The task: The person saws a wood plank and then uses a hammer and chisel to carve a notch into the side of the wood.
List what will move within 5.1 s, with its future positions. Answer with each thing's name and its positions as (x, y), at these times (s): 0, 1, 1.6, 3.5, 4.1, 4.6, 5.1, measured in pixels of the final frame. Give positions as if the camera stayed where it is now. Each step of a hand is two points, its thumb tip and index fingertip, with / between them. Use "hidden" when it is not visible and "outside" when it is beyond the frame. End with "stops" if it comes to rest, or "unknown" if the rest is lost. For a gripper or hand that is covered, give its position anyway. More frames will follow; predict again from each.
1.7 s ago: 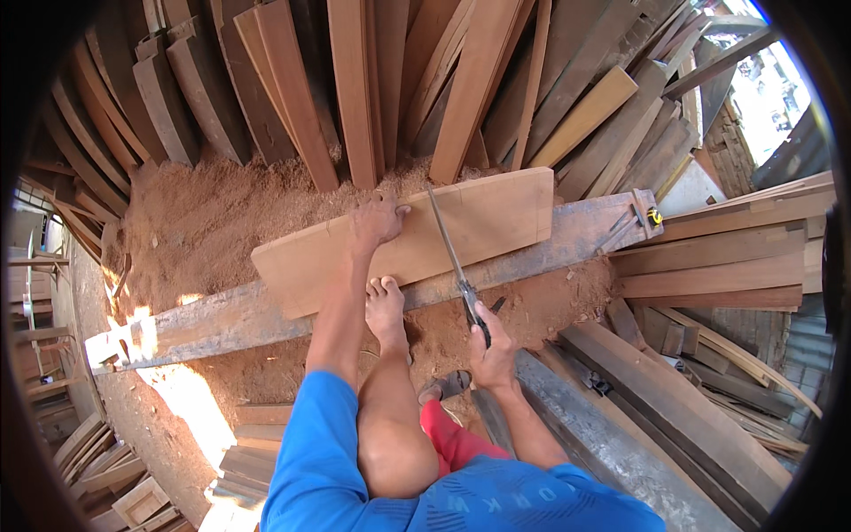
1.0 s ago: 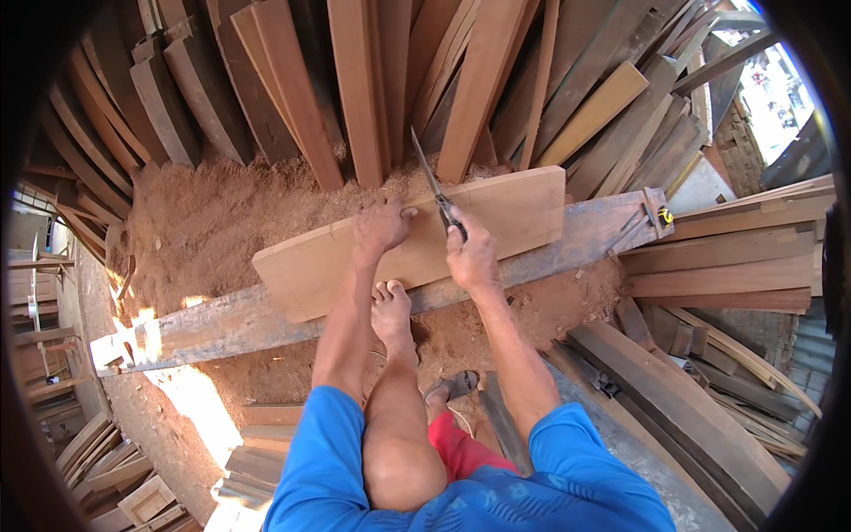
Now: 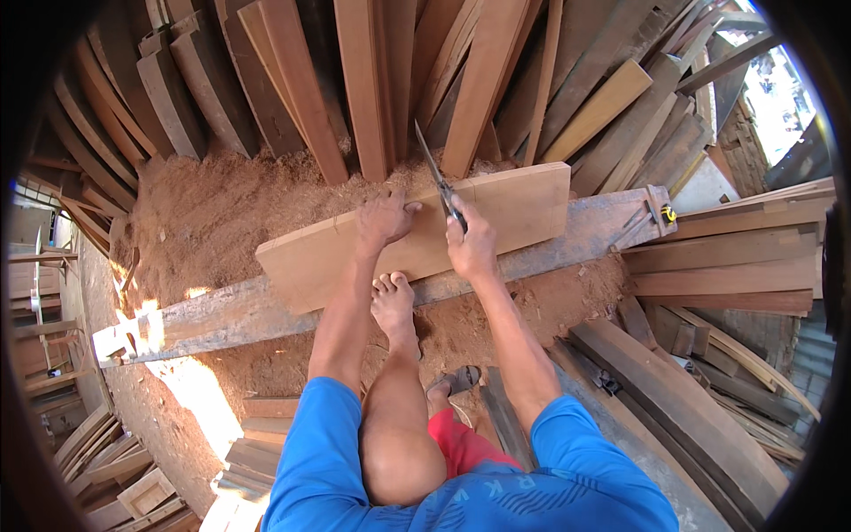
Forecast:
hand saw with black handle: (441, 186) (471, 246) (442, 243) (449, 283) (433, 199) stops
left hand: (418, 207)/(399, 200) (402, 221)/(392, 194) (407, 204)/(410, 195) (401, 220)/(379, 208) (412, 221)/(392, 204) stops
right hand: (454, 223)/(454, 203) (487, 307)/(491, 282) (463, 291)/(467, 268) (471, 322)/(471, 299) (452, 237)/(451, 220) (450, 235)/(453, 216) (452, 230)/(451, 214)

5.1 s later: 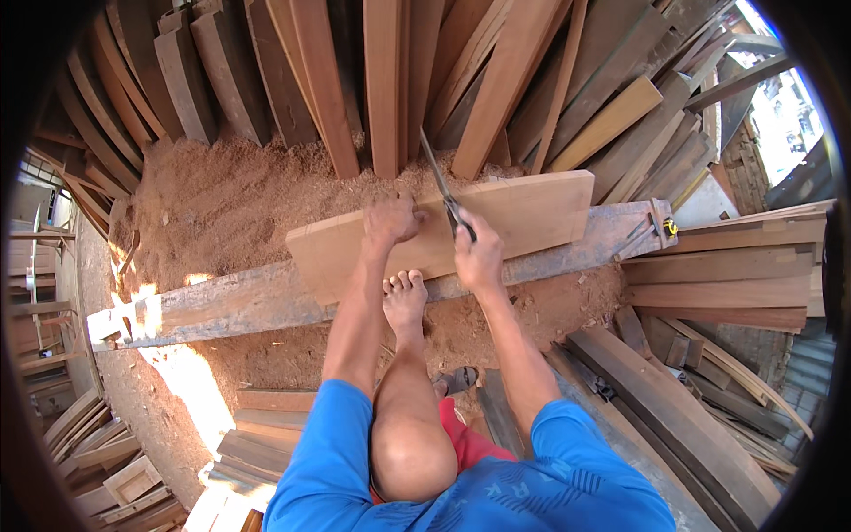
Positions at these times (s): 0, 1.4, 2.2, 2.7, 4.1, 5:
hand saw with black handle: (445, 194) (450, 251) (436, 207) (443, 228) (512, 356) (539, 306)
wide wood plank with saw cuts: (437, 237) (426, 236) (431, 236) (436, 235) (471, 243) (453, 257)
left hand: (424, 215)/(404, 197) (410, 220)/(387, 207) (413, 217)/(393, 204) (414, 218)/(396, 203) (434, 242)/(424, 216) (432, 267)/(428, 233)
right hand: (463, 229)/(462, 214) (467, 286)/(465, 268) (456, 247)/(453, 225) (461, 272)/(460, 253) (537, 369)/(537, 363) (499, 396)/(500, 391)

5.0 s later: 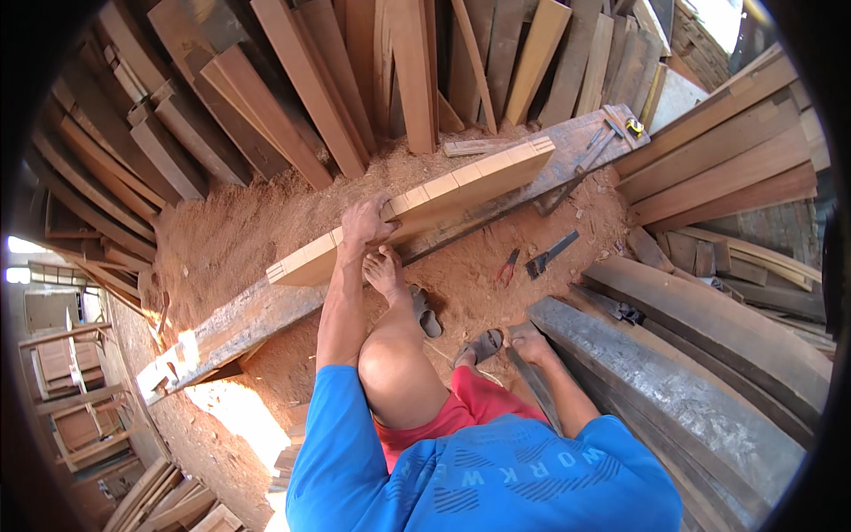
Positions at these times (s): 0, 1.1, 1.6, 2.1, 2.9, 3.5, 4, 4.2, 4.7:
dark block-headed mallet: (164, 378) (164, 378) (164, 378) (164, 378) (174, 379) (140, 320) (282, 320) (404, 345) (465, 284)
left hand: (399, 226)/(389, 199) (427, 410)/(420, 410) (381, 416)/(378, 416) (427, 372)/(433, 361) (193, 372)/(186, 376) (154, 332)/(167, 310) (245, 302)/(286, 282) (304, 265)/(298, 231) (308, 193)/(303, 184)

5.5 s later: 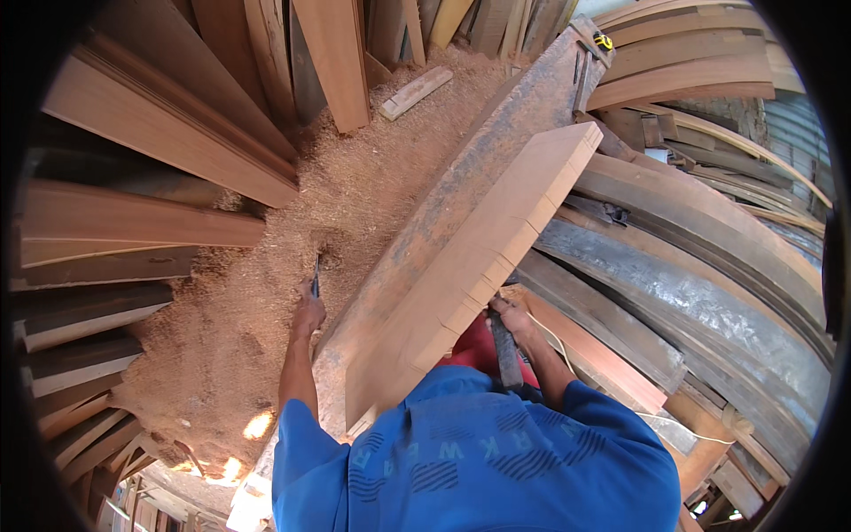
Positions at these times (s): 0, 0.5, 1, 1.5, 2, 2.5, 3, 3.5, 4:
dark block-headed mallet: (504, 339) (592, 288) (777, 390) (774, 384) (779, 337) (782, 430) (799, 345) (819, 224) (819, 261)
chisel with worn pale handle end: (315, 285) (320, 319) (567, 376) (602, 284) (569, 259) (567, 258) (566, 247) (562, 233) (555, 251)
left hand: (318, 299)/(308, 281) (299, 324)/(279, 252) (559, 324)/(491, 268) (601, 219)/(580, 204) (572, 208)/(555, 191) (577, 206)/(564, 191) (576, 202)/(561, 182) (575, 200)/(560, 179) (572, 217)/(553, 199)
right hand: (490, 296)/(486, 306) (543, 258)/(539, 261) (710, 305)/(711, 281) (750, 340)/(763, 315) (776, 334)/(784, 297) (657, 277)/(656, 252) (696, 196)/(696, 180) unknown

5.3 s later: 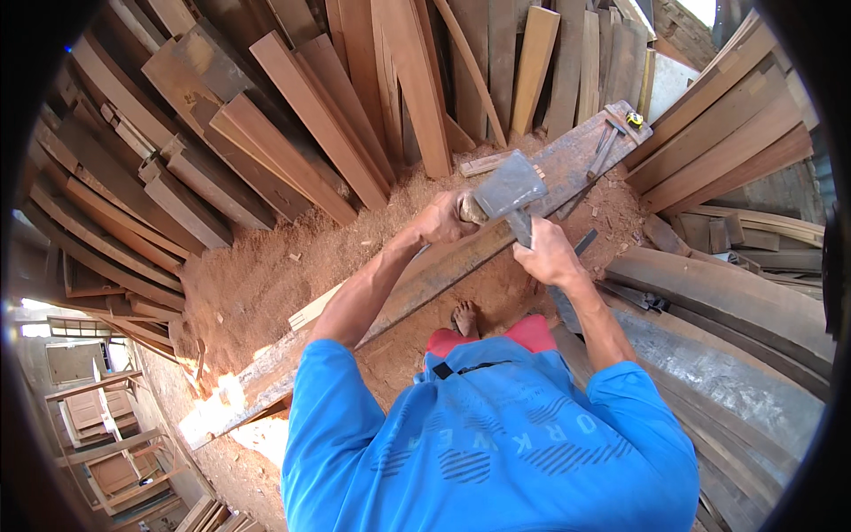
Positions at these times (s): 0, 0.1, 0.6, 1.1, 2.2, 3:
dark block-headed mallet: (519, 210) (525, 215) (483, 191) (490, 186) (469, 172) (479, 165)
chisel with worn pale handle end: (465, 210) (461, 218) (355, 238) (327, 304) (336, 517) (301, 305)
left hand: (476, 230)/(478, 209) (470, 236)/(473, 214) (370, 216)/(361, 204) (362, 295)/(361, 280) (333, 490)/(327, 491) (265, 281)/(247, 280)
right hand: (515, 242)/(526, 230) (525, 249)/(533, 238) (493, 219)/(493, 190) (495, 216)/(495, 185) (483, 203)/(483, 176) (491, 198)/(493, 174)

